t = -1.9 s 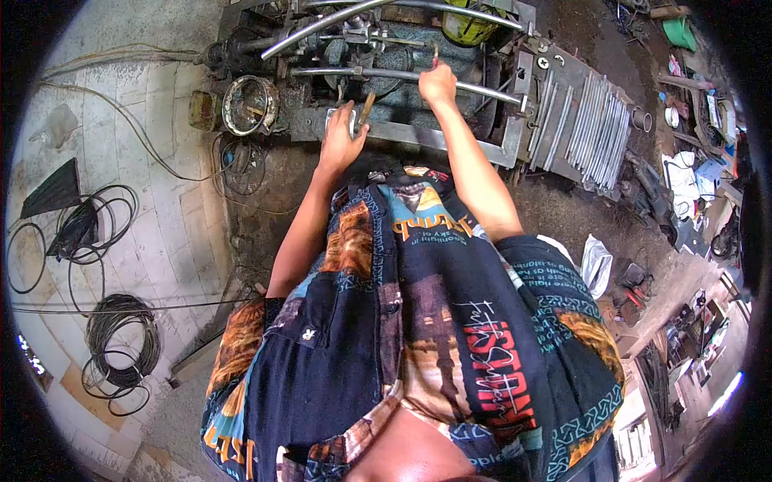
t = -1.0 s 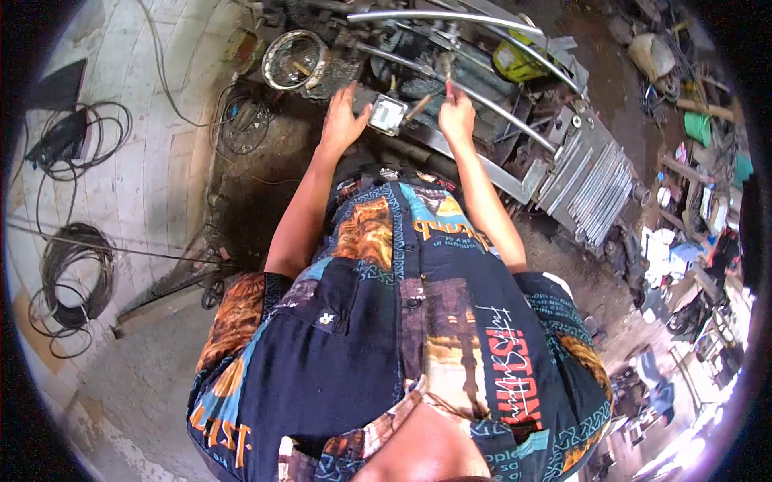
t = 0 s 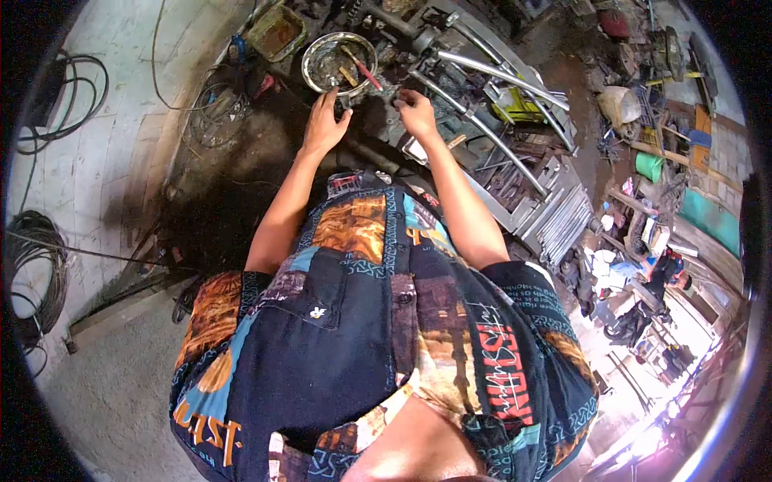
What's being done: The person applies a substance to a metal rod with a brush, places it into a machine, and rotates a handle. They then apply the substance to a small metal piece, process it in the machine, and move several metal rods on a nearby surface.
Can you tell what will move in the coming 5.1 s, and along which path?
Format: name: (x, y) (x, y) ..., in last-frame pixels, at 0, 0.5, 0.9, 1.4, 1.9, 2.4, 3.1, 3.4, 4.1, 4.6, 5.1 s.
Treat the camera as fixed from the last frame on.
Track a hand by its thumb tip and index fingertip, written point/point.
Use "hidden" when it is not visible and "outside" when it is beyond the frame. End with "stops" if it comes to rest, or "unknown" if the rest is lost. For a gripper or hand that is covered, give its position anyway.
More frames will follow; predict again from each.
long steel tube handle: (507, 76) (463, 52) (437, 41) (426, 36) (414, 33) (413, 32) (440, 44) (441, 39) (432, 34) stops
wooden-handled lever: (455, 142) (455, 142) (455, 142) (380, 113) (377, 111) (370, 115) (390, 125) (389, 122) stops
left hand: (350, 110)/(335, 87) (354, 118)/(341, 96) (359, 134)/(351, 111) (383, 118)/(379, 105) (384, 119)/(381, 105) (377, 121)/(374, 117) (392, 129)/(389, 123) (391, 130)/(388, 122) stops
right hand: (397, 102)/(402, 94) (454, 55)/(467, 32) (420, 53)/(422, 40) (417, 47)/(425, 40) (411, 44)/(419, 37) (403, 44)/(412, 32) (420, 51)/(429, 39) stops

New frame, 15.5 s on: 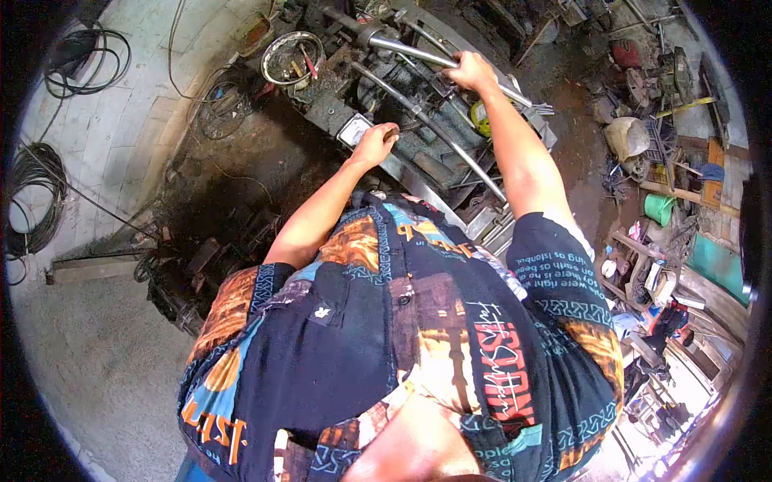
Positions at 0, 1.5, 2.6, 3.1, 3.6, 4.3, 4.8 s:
long steel tube handle: (455, 65) (454, 61) (465, 85) (478, 101) (470, 92) (465, 90) (474, 85)
wooden-handled lever: hidden (357, 152) (416, 159) stops
right hand: (447, 73)/(453, 59) (446, 68)/(454, 54) (516, 115)/(519, 107) (527, 129)/(531, 126) (520, 122)/(523, 117) (517, 92)/(520, 84) (470, 44)/(474, 36)

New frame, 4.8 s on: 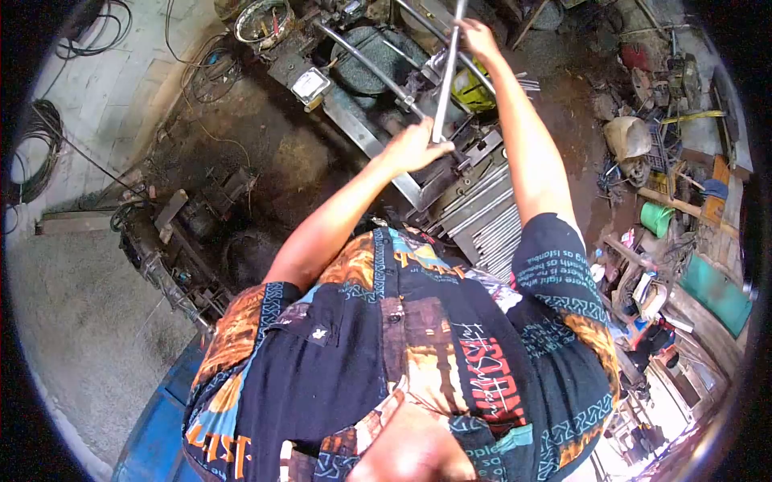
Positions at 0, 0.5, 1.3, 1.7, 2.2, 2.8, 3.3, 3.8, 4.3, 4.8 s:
long steel tube handle: (451, 63) (460, 67) (496, 94) (507, 102) stops
thin metal rod: hidden (456, 83) (456, 83) (456, 83) (445, 97) (437, 89) (431, 83) (428, 19) (566, 100) (569, 172)
left hand: (449, 144)/(431, 133) (311, 47)/(326, 54) (413, 45)/(410, 47) (420, 68)/(416, 61) (366, 82)/(361, 74) (354, 74)/(350, 67) (335, 69)/(333, 64) (334, 57)/(332, 54) (429, 66)/(430, 65) (561, 157)/(563, 149)
right hand: (452, 22)/(459, 16) (423, 72)/(432, 75) (492, 110)/(502, 85) (477, 110)/(490, 86) (450, 101)/(451, 101) (443, 97)/(441, 90) (436, 92)/(434, 86) (425, 27)/(431, 26) (590, 119)/(584, 116) (582, 184)/(573, 183)

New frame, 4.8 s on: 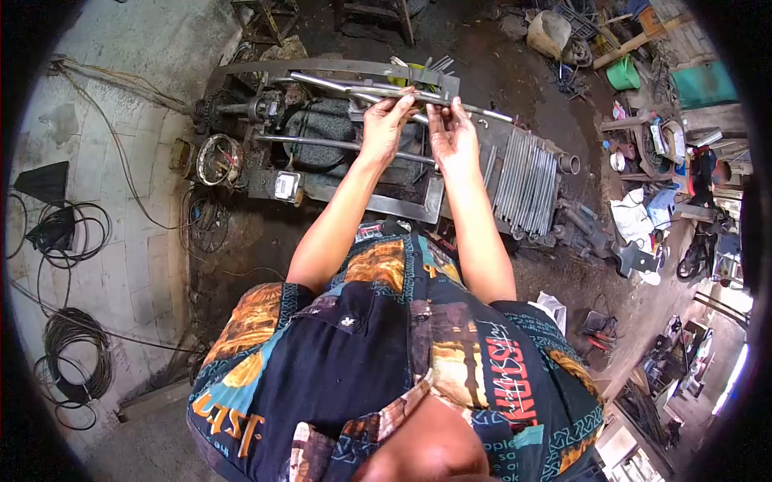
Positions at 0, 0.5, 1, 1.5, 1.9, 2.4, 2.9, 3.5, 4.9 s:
thin metal rod: (437, 101) (463, 144) (437, 154) (447, 164) (424, 136) (387, 123) (384, 121) (374, 119) (359, 118)
left hand: (409, 98)/(412, 90) (445, 127)/(446, 135) (399, 139)/(386, 133) (335, 96)/(335, 76) (334, 96)/(335, 79) (300, 121)/(286, 99) (296, 144)/(280, 124) (298, 149)/(283, 130) (261, 168)/(244, 159)
right hand: (460, 99)/(452, 105) (472, 151)/(477, 132) (456, 167)/(454, 159) (422, 150)/(424, 149) (416, 132)/(414, 128) (392, 133)/(391, 112) (393, 130)/(392, 112) (385, 139)/(390, 126) (358, 78)/(370, 70)

